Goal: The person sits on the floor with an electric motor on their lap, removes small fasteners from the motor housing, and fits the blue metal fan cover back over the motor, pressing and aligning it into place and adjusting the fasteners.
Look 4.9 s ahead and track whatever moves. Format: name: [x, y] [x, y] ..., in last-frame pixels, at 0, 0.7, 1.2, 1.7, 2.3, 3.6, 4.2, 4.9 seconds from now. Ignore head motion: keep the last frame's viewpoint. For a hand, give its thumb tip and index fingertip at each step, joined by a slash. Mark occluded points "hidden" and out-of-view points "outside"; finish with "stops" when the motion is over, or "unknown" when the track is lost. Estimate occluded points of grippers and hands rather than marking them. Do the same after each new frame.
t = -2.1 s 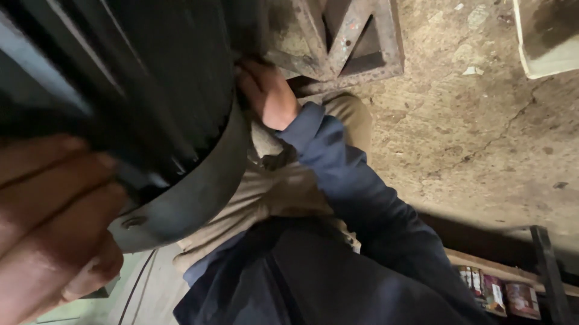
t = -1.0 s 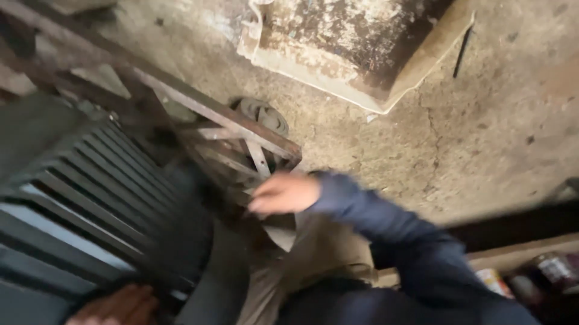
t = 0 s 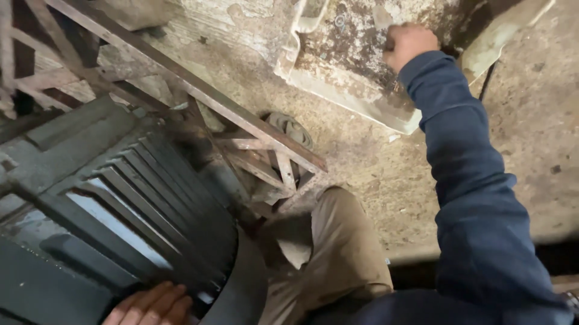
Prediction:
small metal screw: hidden hidden hidden [340, 254] outside outside outside outside
left hand: [179, 310]/[186, 301] [184, 307]/[180, 296] [181, 313]/[177, 299] outside outside outside outside outside
right hand: [385, 50]/[390, 43] [304, 43]/[302, 32] [313, 41]/[318, 30] [340, 258]/[344, 248] outside outside outside outside

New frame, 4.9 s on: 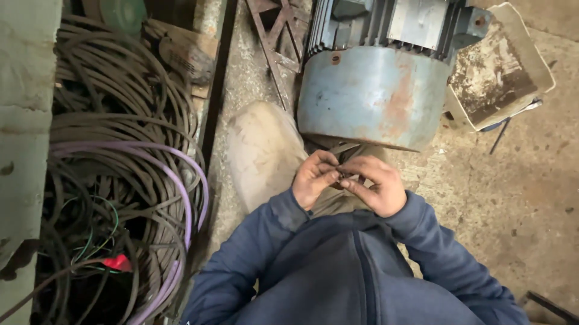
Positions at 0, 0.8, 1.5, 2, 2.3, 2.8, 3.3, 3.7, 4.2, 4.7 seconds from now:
blue metal fan cover: [373, 97] [373, 97] [340, 96] [353, 98] [352, 97] [358, 96] [361, 97] [368, 103] stops
small metal screw: [341, 176] [336, 156] [349, 61] [316, 55] hidden hidden hidden hidden hidden hidden
left hand: [336, 173]/[336, 163] [325, 153]/[327, 146] [336, 143]/[321, 78] [336, 145]/[324, 81] [335, 146]/[322, 83] [337, 145]/[326, 80] [340, 143]/[329, 78] [342, 140]/[333, 80] stops
right hand: [347, 184]/[345, 169] [342, 161]/[345, 149] [350, 67]/[356, 52] [321, 53]/[320, 51] [324, 55]/[319, 49] [327, 51]/[319, 44] [330, 54]/[317, 43] [336, 62]/[332, 50] stops

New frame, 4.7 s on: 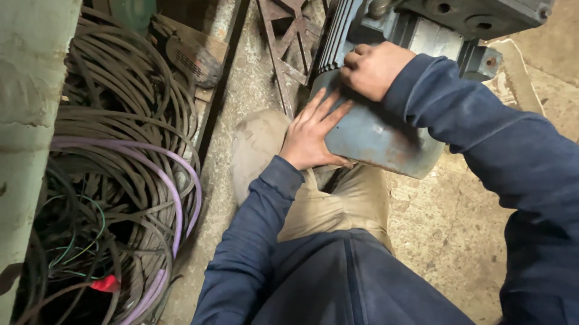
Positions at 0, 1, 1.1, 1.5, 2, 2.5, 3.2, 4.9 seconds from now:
left hand: [349, 165]/[350, 102] [350, 163]/[347, 101] [349, 163]/[347, 101] [349, 163]/[344, 102] [354, 163]/[335, 98] [354, 165]/[337, 99] [358, 163]/[338, 96] [359, 172]/[345, 102]
right hand: [357, 82]/[352, 72] [342, 76]/[342, 67] [341, 77]/[340, 67] [344, 78]/[347, 72] [342, 74]/[343, 70] [353, 80]/[346, 72] [347, 79]/[338, 68] unknown

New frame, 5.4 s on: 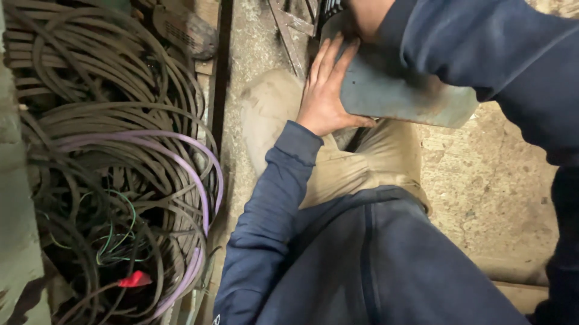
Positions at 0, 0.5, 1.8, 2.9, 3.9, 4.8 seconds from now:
blue metal fan cover: [396, 81] [407, 82] [407, 86] [410, 45] [406, 70] [408, 66]
left hand: [373, 124]/[353, 43] [375, 124]/[354, 43] [370, 124]/[353, 41] [373, 117]/[353, 43] [383, 134]/[368, 51] [380, 131]/[361, 49]

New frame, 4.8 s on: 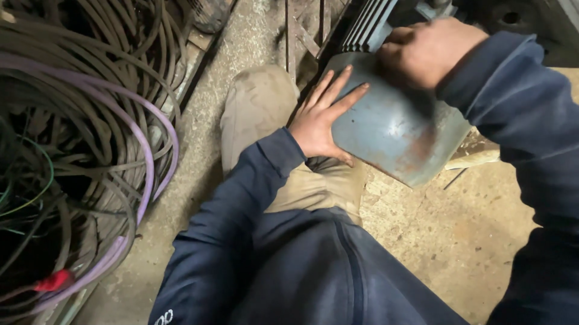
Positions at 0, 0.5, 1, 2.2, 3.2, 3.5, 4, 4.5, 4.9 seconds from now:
blue metal fan cover: [396, 119] [390, 116] [389, 122] [394, 119] [399, 128] [394, 139] [409, 132] [409, 136] [416, 134]
left hand: [348, 165]/[366, 86] [347, 164]/[362, 84] [350, 164]/[361, 86] [352, 165]/[364, 86] [352, 166]/[369, 89] [347, 165]/[372, 92] [345, 165]/[377, 85] [395, 74]/[378, 69] [384, 73]/[365, 70]
right hand: [398, 69]/[385, 52] [391, 67]/[383, 51] [395, 74]/[378, 64] [390, 69]/[376, 60] [370, 68]/[379, 66] [375, 87]/[400, 73] [368, 172]/[400, 141] [371, 169]/[399, 140] [391, 165]/[405, 139]

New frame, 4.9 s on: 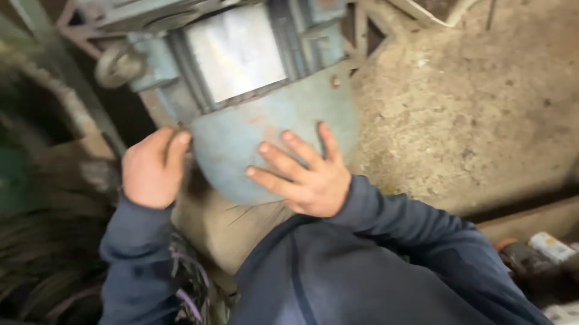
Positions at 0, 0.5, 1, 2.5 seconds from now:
blue metal fan cover: [271, 135] [284, 133] [269, 136] [263, 161]
left hand: [185, 133]/[176, 145] [192, 134]/[183, 140] [175, 135]/[175, 141] [263, 175]/[203, 150]
right hand: [285, 180]/[251, 167] [284, 185]/[255, 170] [284, 195]/[246, 170] [309, 162]/[276, 129]

